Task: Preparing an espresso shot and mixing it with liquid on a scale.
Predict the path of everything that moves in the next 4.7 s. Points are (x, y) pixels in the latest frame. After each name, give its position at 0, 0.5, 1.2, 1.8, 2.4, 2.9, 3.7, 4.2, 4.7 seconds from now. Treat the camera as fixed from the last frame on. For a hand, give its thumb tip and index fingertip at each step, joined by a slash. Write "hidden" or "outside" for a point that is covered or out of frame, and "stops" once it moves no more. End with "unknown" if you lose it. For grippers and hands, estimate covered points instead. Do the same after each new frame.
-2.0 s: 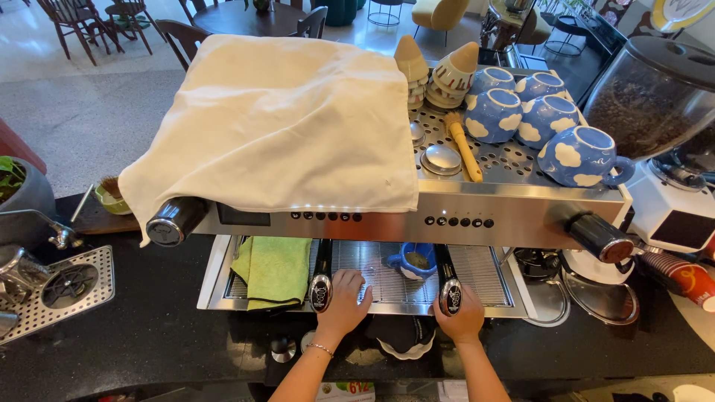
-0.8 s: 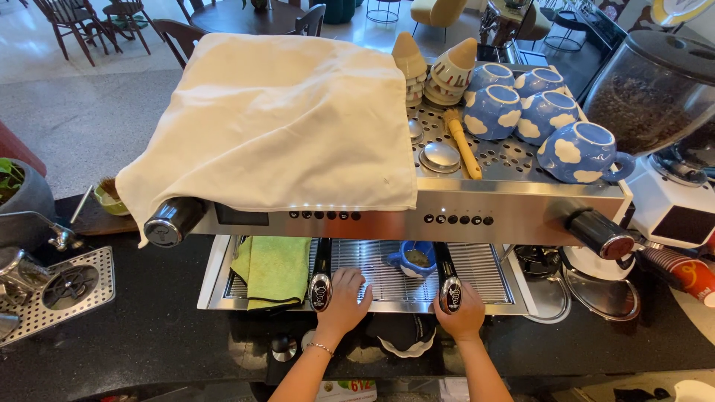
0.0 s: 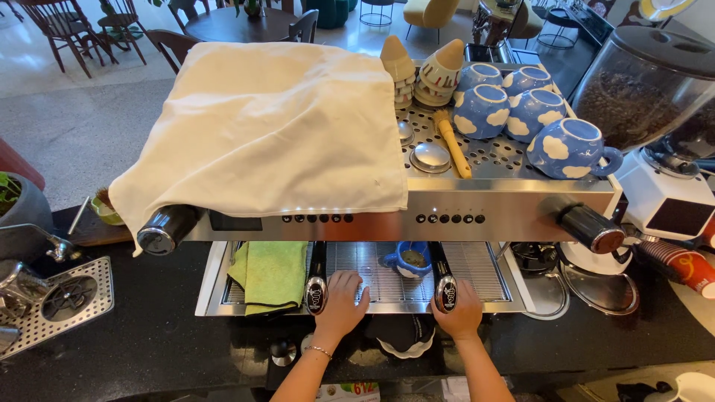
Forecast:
blue cloud-pattern mug with espresso: (412, 259) (412, 259) (412, 259) (416, 251) (415, 249) stops
left hand: (366, 289)/(359, 284) (366, 289)/(359, 285) (379, 269)/(371, 251) (397, 258)/(392, 252) (396, 261)/(391, 259) (400, 258)/(394, 256) stops

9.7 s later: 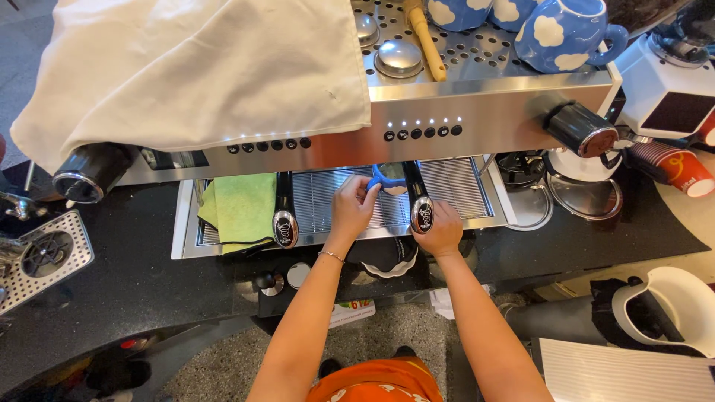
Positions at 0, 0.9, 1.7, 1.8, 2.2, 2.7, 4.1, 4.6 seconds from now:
blue cloud-pattern mug with espresso: (392, 176) (392, 178) (348, 237) (342, 249) (298, 296) (210, 340) (609, 389) outside
left hand: (378, 185)/(373, 186) (377, 189)/(371, 189) (335, 261)/(328, 257) (329, 272)/(323, 267) (308, 324)/(300, 318) (274, 351)/(265, 340) (466, 365)/(469, 343) (572, 360)/(572, 374)
right hand: (412, 220)/(422, 207) (413, 219)/(424, 205) (418, 203)/(434, 193) (419, 199)/(432, 189) (415, 208)/(417, 208) (332, 353)/(337, 293) (497, 393)/(534, 339) outside

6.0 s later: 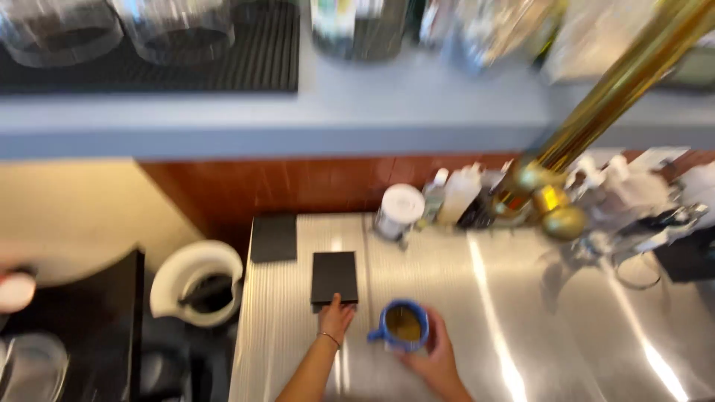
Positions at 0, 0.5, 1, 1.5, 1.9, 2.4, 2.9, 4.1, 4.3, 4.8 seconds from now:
blue cloud-pattern mug with espresso: (403, 325) (387, 323) (362, 328) stops
black digital scale: (334, 278) (367, 340) stops
translucent squeeze bottle of cream-colored liquid: (459, 195) (459, 195) (459, 195) (459, 195) (459, 195) (459, 195) (477, 228) (467, 362) (453, 379) outside
left hand: (337, 294)/(343, 297) (373, 382)/(364, 386) (292, 342)/(279, 332) (291, 321)/(267, 307) (288, 322)/(266, 310) (305, 307)/(295, 294) (352, 343)/(359, 338) (402, 341)/(405, 336) (436, 362)/(430, 339) (416, 342)/(405, 335)
right hand: (394, 359)/(420, 313) (391, 349)/(416, 308) (372, 342)/(395, 304) (400, 370)/(402, 334) (403, 356)/(401, 336) (425, 293)/(422, 284) (459, 202)/(474, 183) (451, 344)/(464, 312) (431, 363)/(453, 326) (433, 389)/(432, 339)

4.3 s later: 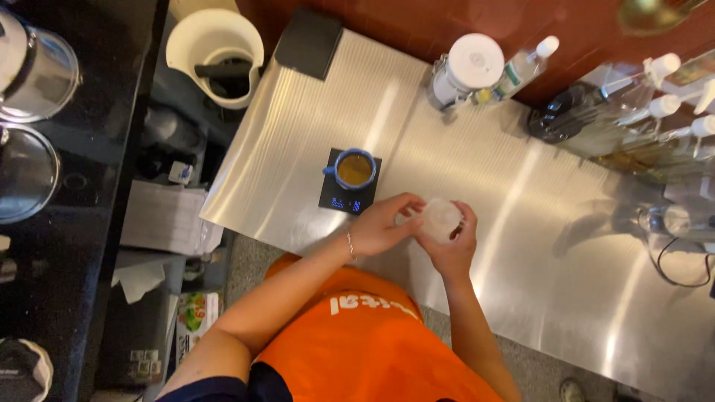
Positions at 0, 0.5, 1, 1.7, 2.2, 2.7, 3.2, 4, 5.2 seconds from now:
translucent squeeze bottle of cream-colored liquid: (439, 221) (396, 225) (416, 215) (433, 202) (435, 203) (433, 201) (433, 202) (433, 204) (435, 219)
left hand: (419, 225)/(422, 204) (408, 195)/(399, 187) (397, 166)/(376, 168) (411, 151)/(391, 162) (408, 147)/(393, 157) (410, 143)/(397, 154) (408, 143)/(395, 154) stops
right hand: (413, 227)/(451, 202) (406, 250)/(423, 209) (424, 243)/(441, 196) (429, 218)/(450, 191) (429, 216)/(448, 191) (428, 215)/(445, 188) (428, 215)/(444, 187) (425, 217)/(444, 188) (436, 231)/(439, 202)

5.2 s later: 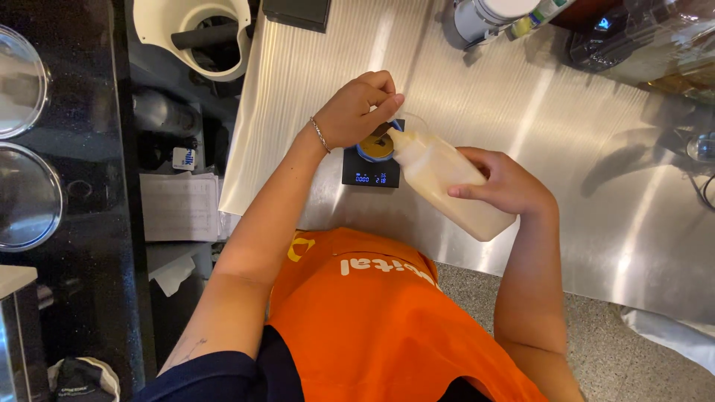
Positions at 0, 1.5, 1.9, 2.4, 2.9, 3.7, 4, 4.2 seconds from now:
blue cloud-pattern mug with espresso: (378, 145) (378, 145) (378, 145) (378, 145) (378, 145) (378, 145) (334, 188) (306, 205)
translucent squeeze bottle of cream-colored liquid: (450, 184) (438, 187) (429, 171) (484, 106) (497, 44) outside stops
left hand: (401, 102)/(388, 120) (413, 105)/(390, 121) (434, 133)/(414, 107) (389, 128)/(381, 102) (385, 132)/(393, 125) (271, 166)/(285, 145) (198, 233)/(233, 210) (197, 256)/(221, 244)
right hand: (451, 194)/(447, 158) (446, 188)/(433, 164) (431, 185)/(433, 154) (470, 112)/(509, 102) (486, 57)/(528, 55) (413, 153)/(420, 130) (342, 187)/(338, 134) (323, 198)/(323, 146)

